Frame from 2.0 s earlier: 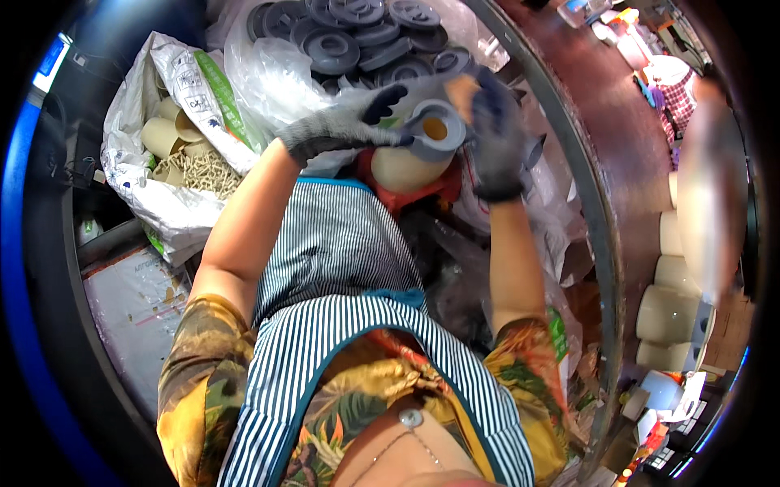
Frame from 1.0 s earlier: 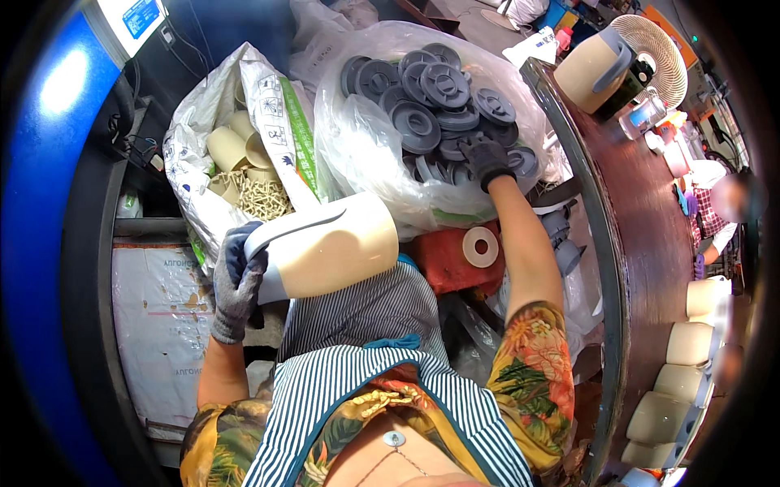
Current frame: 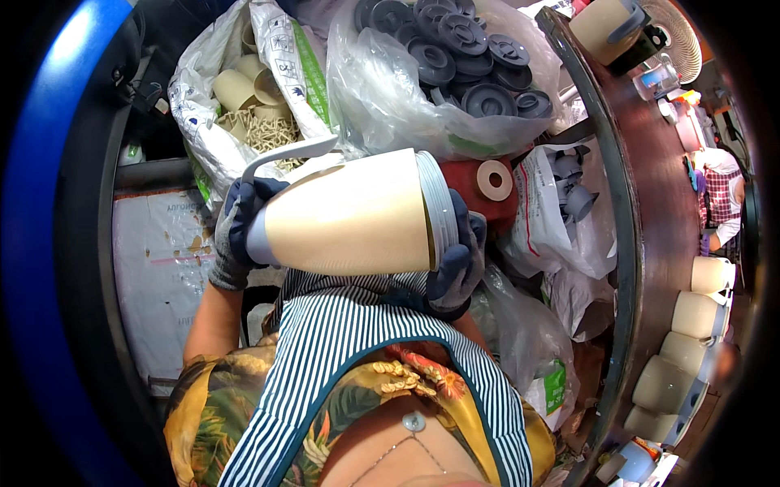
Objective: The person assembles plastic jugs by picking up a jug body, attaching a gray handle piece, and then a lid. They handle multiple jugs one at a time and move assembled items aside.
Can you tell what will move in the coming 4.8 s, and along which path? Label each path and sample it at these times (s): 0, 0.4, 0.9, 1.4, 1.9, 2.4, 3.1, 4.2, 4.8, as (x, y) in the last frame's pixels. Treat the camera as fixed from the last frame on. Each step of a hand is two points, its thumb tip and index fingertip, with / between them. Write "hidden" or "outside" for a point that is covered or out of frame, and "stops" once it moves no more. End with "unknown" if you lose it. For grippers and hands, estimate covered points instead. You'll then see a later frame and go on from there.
cream jug with gray handle: (344, 217) (348, 210) (357, 204) (358, 212) (442, 236) hidden hidden hidden hidden
gray round base lid: (439, 209) (442, 204) (448, 192) (445, 207) hidden hidden hidden hidden hidden
long bent stick: hidden hidden hidden hidden hidden (191, 391) (198, 379) (142, 303) (128, 316)
left hand: (246, 185)/(273, 190) (245, 181)/(272, 182) (241, 177)/(269, 177) (254, 175)/(279, 177) (481, 233)/(490, 175) (226, 365)/(218, 382) (214, 390)/(208, 391) (147, 315)/(151, 317) (134, 324)/(135, 331)
right hand: (450, 249)/(454, 198) (455, 256)/(449, 193) (459, 253)/(473, 202) (521, 228)/(480, 158) (495, 214)/(505, 172) (461, 178)/(463, 141) (379, 205)/(368, 175) (387, 192)/(377, 183) (396, 196)/(383, 194)

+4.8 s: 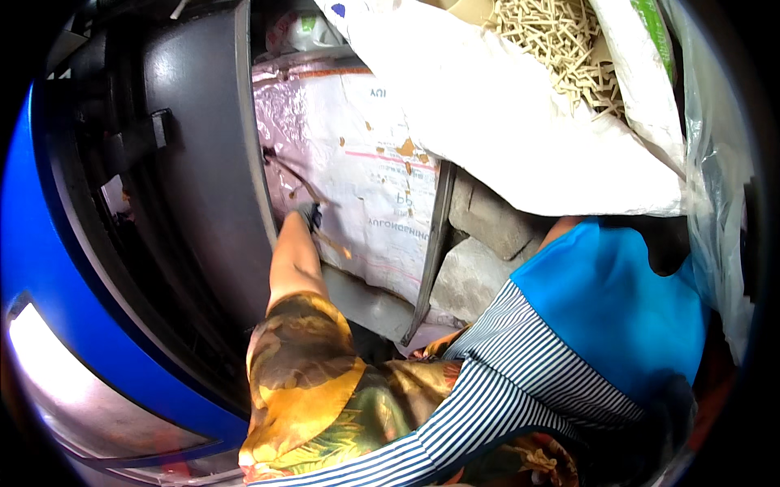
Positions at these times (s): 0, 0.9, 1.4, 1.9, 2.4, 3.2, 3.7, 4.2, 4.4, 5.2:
long bent stick: (311, 201) (295, 198) (309, 216) (319, 229) (361, 227) (349, 267) (329, 303) hidden hidden hidden
cream jug body: hidden hidden (353, 183) (353, 183) (353, 183) (353, 183) (346, 313) (598, 344) (630, 408) (536, 412)
cream plastic sprue: hidden hidden hidden (426, 178) (426, 178) (426, 178) (509, 206) (656, 274) (634, 422) (610, 258)
left hand: (320, 203)/(318, 212) (307, 195)/(310, 203) (319, 227)/(318, 232) (325, 235)/(324, 238) (368, 233)/(367, 238) (362, 268)/(359, 271) (396, 235)/(403, 229) (444, 341)/(497, 303) outside outside
right hand: (630, 468)/(657, 397) (630, 447)/(646, 387) (641, 442)/(657, 382) (647, 437)/(658, 380) (612, 428)/(631, 378) (670, 423)/(685, 363) (652, 475)/(674, 416) unknown

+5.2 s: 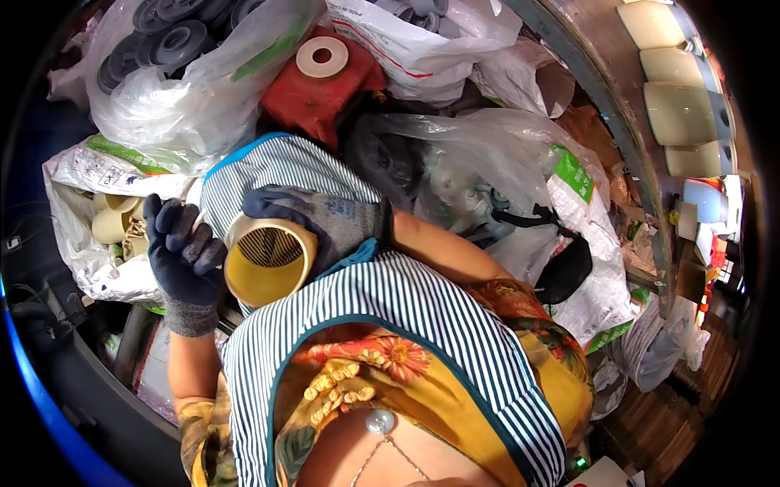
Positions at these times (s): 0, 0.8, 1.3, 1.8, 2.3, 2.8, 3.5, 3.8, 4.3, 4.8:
cream jug body: (268, 259) (233, 242) (250, 202) (261, 222) (254, 240) (299, 195) (304, 190) (301, 191) (301, 207) (296, 230)
gray spout and handle piece: hidden hidden hidden (334, 126) (265, 129) (232, 121) (234, 122) (231, 127) (242, 136) (238, 182)
left hand: (152, 207)/(164, 233) (158, 211)/(171, 191) (183, 186)/(188, 170) (175, 207)/(193, 176) (158, 257)/(168, 226) (201, 166)/(218, 143) (195, 152)/(219, 127) (205, 167)/(199, 128) (232, 178)/(238, 149) (238, 221)/(215, 170)
right hand: (304, 284)/(251, 211) (393, 170)/(395, 162) (397, 173)/(402, 167) (343, 110)/(337, 98) (312, 174)/(307, 134) (287, 81)/(276, 102) (284, 87)/(275, 97) (284, 95)/(278, 98) (289, 106)/(293, 116) (283, 153)/(284, 144)

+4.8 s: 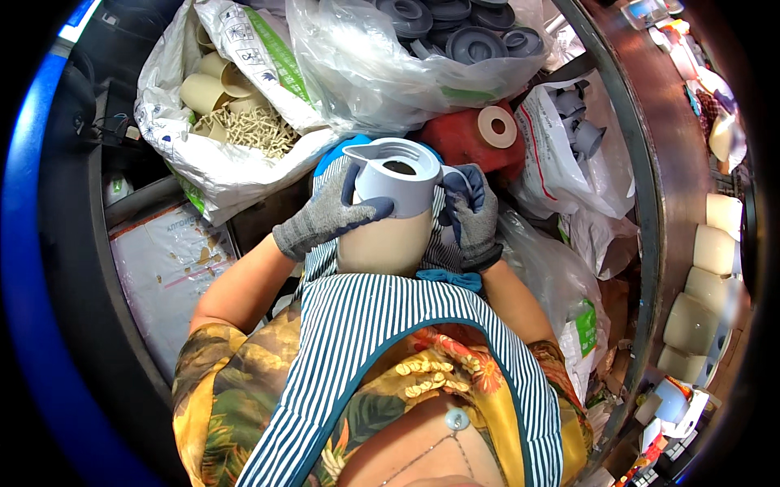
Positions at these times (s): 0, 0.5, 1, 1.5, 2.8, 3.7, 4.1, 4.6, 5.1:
tan ring-shaped tapping block: (496, 127) (495, 121) (519, 175) (614, 153) (485, 126) stops
cream jug body: (384, 237) (378, 226) (442, 192) (525, 129) (325, 158) (338, 45) (353, 87) (341, 166) (353, 165)
gray spout and handle piece: (396, 174) (367, 158) (433, 106) (520, 107) (225, 128) (284, 98) (288, 159) (276, 239) (283, 233)
gray round base lid: hidden hidden hidden hidden (472, 39) (492, 29) (435, 194) (437, 184) (443, 180)
left hand: (388, 207)/(380, 148) (336, 179)/(347, 150) (396, 137)/(394, 95) (503, 145)/(499, 76) (221, 163)/(213, 135) (274, 79)/(281, 70) (269, 116)/(271, 104) (235, 184)/(248, 174) (246, 181)/(263, 170)
right hand: (445, 183)/(446, 176) (472, 129)/(489, 108) (511, 174)/(533, 161) (598, 164)/(634, 144) (461, 62)/(462, 42) (493, 45)/(517, 28) (419, 232)/(429, 195) (413, 221)/(419, 186) (435, 200)/(451, 165)

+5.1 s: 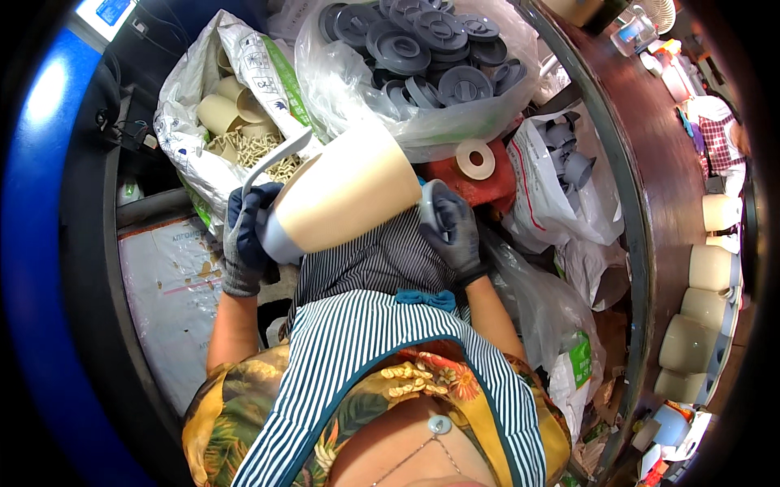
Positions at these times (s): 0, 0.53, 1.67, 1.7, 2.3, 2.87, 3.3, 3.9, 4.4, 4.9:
cream jug body: (345, 189) (368, 221) (695, 247) (689, 237) (705, 148) stops
gray spout and handle piece: (275, 234) (280, 236) hidden hidden (723, 184) (723, 184) hidden hidden hidden hidden
gray round base lid: (433, 209) (460, 221) hidden hidden hidden hidden hidden hidden hidden hidden
cream jug body: hidden hidden (149, 279) (149, 279) (203, 281) (329, 243) (391, 257) (348, 249) (334, 234) (349, 247)
cream plastic sprue: hidden hidden hidden hidden hidden (349, 218) (389, 245) hidden hidden hidden
left hand: (251, 196)/(267, 189) (264, 175)/(289, 176) (267, 195)/(247, 178) (257, 203)/(233, 192) (190, 271)/(184, 314) (334, 298)/(325, 250) (359, 290)/(378, 269) (286, 162)/(295, 134) (307, 176)/(317, 156) (312, 186)/(328, 172)
right hand: (424, 228)/(441, 196) (447, 290)/(462, 196) (565, 174)/(581, 147) (575, 169)/(591, 144) (502, 163)/(511, 137) (384, 281)/(382, 180) (410, 295)/(388, 211) (361, 296)/(365, 197) (487, 315)/(498, 315) (530, 328)/(527, 324)

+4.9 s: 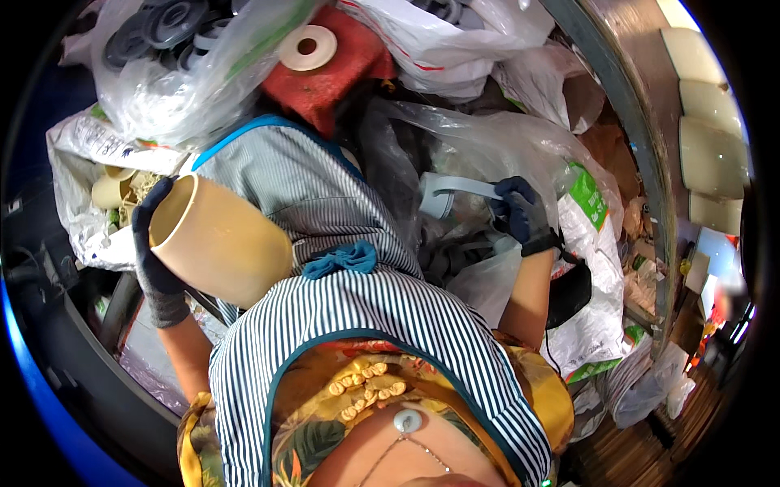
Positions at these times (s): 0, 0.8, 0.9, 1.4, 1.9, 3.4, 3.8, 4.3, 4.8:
tan ring-shaped tapping block: (307, 47) (307, 47) (307, 47) (307, 47) (307, 47) (343, 58) hidden (365, 47) (251, 51)
cream jug body: (219, 240) (177, 253) (162, 259) (151, 280) (149, 281) (138, 207) (173, 65) (144, 88) (132, 239)
gray spout and handle piece: (441, 195) (305, 22) (317, 18) (204, 121) (209, 129) (141, 139) (282, 17) outside (109, 300)
left hand: (149, 219)/(161, 188) (162, 215)/(171, 186) (174, 213)/(168, 178) (189, 193)/(182, 159) (200, 179)/(182, 137) (151, 189)/(140, 126) (301, 56)/outside outside (98, 298)/(86, 286)
right hand: (505, 194)/(499, 189) (328, 47)/(362, 19) (338, 27)/(361, 6) (252, 83)/(243, 89) (258, 97)/(249, 94) (345, 57)/(352, 46) unknown

